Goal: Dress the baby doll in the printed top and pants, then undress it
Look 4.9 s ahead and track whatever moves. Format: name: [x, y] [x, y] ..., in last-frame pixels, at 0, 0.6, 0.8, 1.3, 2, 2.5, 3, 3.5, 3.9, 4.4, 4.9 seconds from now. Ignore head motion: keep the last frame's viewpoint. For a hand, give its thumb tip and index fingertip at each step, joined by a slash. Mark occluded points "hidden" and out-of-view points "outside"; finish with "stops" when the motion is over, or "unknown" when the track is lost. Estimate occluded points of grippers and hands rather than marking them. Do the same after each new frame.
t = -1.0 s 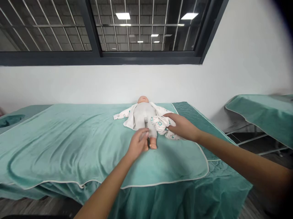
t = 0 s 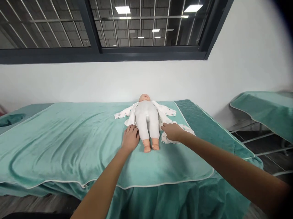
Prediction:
white printed baby pants: [178, 134] [179, 139] [181, 139] [182, 139] [187, 150] [215, 147] hidden [170, 138] [160, 136] [146, 142] [145, 137]
left hand: [138, 133]/[140, 131] [153, 152]/[154, 141] [153, 151]/[160, 143] [154, 152]/[160, 144] [154, 143]/[156, 135] [169, 113]/[160, 116] [179, 113]/[173, 117] unknown
right hand: [168, 134]/[163, 131] [171, 132]/[169, 134] [171, 138]/[168, 138] [169, 139]/[169, 142] [168, 122]/[168, 131] [173, 76]/[166, 93] [177, 96]/[174, 104] [166, 124]/[164, 124] [164, 104]/[165, 110] [157, 117]/[155, 120] [152, 126]/[149, 129]

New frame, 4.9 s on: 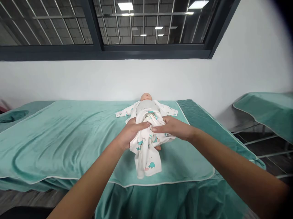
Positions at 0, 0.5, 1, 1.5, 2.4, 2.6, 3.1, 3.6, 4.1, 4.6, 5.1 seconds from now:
white printed baby pants: [148, 139] [154, 137] [155, 139] [154, 137] [153, 150] [154, 146] [153, 135] [150, 130] [148, 128] stops
left hand: [151, 122]/[154, 120] [150, 121]/[153, 117] [155, 128]/[159, 126] [153, 120]/[159, 122] unknown
right hand: [154, 126]/[151, 129] [159, 112]/[150, 116] [162, 111]/[154, 112] [162, 118]/[155, 117] [164, 138]/[159, 137] [167, 134]/[162, 131] [164, 122]/[161, 120] [162, 125]/[162, 120] [144, 117]/[145, 117] [147, 113]/[147, 114] [146, 115]/[147, 115]

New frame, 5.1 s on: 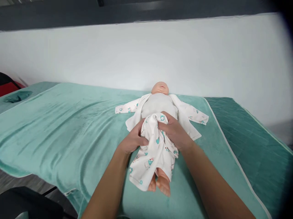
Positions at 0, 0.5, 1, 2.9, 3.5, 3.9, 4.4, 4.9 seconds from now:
white printed baby pants: [153, 149] [151, 149] [150, 148] [151, 146] [157, 146] [157, 151] [155, 169] [157, 179]
left hand: [144, 135]/[152, 121] [147, 128]/[148, 121] unknown
right hand: [153, 126]/[155, 123] [151, 126]/[151, 123] [150, 131]/[148, 125] [149, 143]/[144, 135] [152, 130]/[148, 125] [152, 139]/[151, 135] [156, 157]/[157, 155] [156, 168]/[153, 160]

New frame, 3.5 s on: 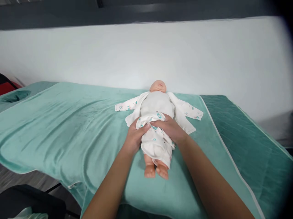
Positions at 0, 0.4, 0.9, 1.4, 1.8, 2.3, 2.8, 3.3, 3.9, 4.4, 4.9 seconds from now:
white printed baby pants: [156, 139] [155, 141] [153, 155] [155, 164] [152, 161] [154, 158] [151, 150] [154, 143] stops
left hand: [151, 125]/[150, 119] [150, 135]/[146, 125] [149, 174]/[148, 164] [150, 201]/[145, 184] [145, 184]/[146, 172] [145, 178]/[146, 162] [139, 146]/[140, 139] [140, 134]/[141, 128] [138, 130]/[140, 124] [126, 125]/[127, 121] [134, 115]/[131, 115]
right hand: [151, 123]/[147, 119] [151, 131]/[149, 128] [154, 148]/[155, 147] [155, 158]/[152, 152] [154, 155]/[157, 157] [155, 155]/[159, 156] [153, 156]/[152, 151] [154, 143]/[154, 143] [156, 134]/[157, 134] [178, 128]/[177, 129] [191, 122]/[193, 119]

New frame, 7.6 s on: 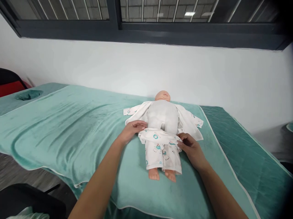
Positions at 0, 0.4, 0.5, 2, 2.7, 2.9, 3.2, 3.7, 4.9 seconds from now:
white printed baby pants: [161, 149] [162, 148] [162, 148] [161, 146] [160, 146] [160, 144] [159, 142] [158, 141] [164, 143]
left hand: [144, 127]/[145, 124] [148, 128]/[146, 135] [149, 129]/[145, 136] [143, 124]/[141, 125] [149, 130]/[149, 120] [149, 126]/[150, 119] [146, 119]/[147, 115] [148, 118]/[146, 119] [152, 119]/[150, 119]
right hand: [177, 142]/[181, 143] [176, 129]/[179, 131] [176, 128]/[178, 130] [176, 128]/[175, 131] [172, 135]/[173, 134] [171, 136]/[172, 133] [172, 130]/[171, 130] [178, 120]/[177, 125] [179, 118]/[179, 121]

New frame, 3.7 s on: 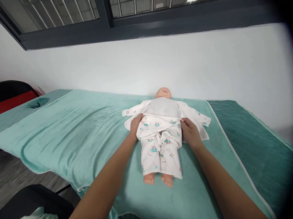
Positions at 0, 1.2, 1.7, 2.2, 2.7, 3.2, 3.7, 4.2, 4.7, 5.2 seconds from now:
left hand: [147, 119]/[145, 120] [151, 120]/[149, 120] [151, 119]/[151, 115] [154, 118]/[155, 114] [153, 118]/[155, 114] [150, 118]/[154, 116] [148, 117]/[149, 112] [152, 114]/[153, 113] [153, 113]/[152, 115] [157, 114]/[153, 114]
right hand: [180, 121]/[179, 125] [181, 118]/[182, 120] [179, 124]/[178, 120] [173, 120]/[171, 114] [174, 120]/[172, 113] [174, 121]/[173, 117] [181, 119]/[181, 114] [174, 119]/[176, 117] [172, 117]/[173, 119] [172, 107]/[174, 109]

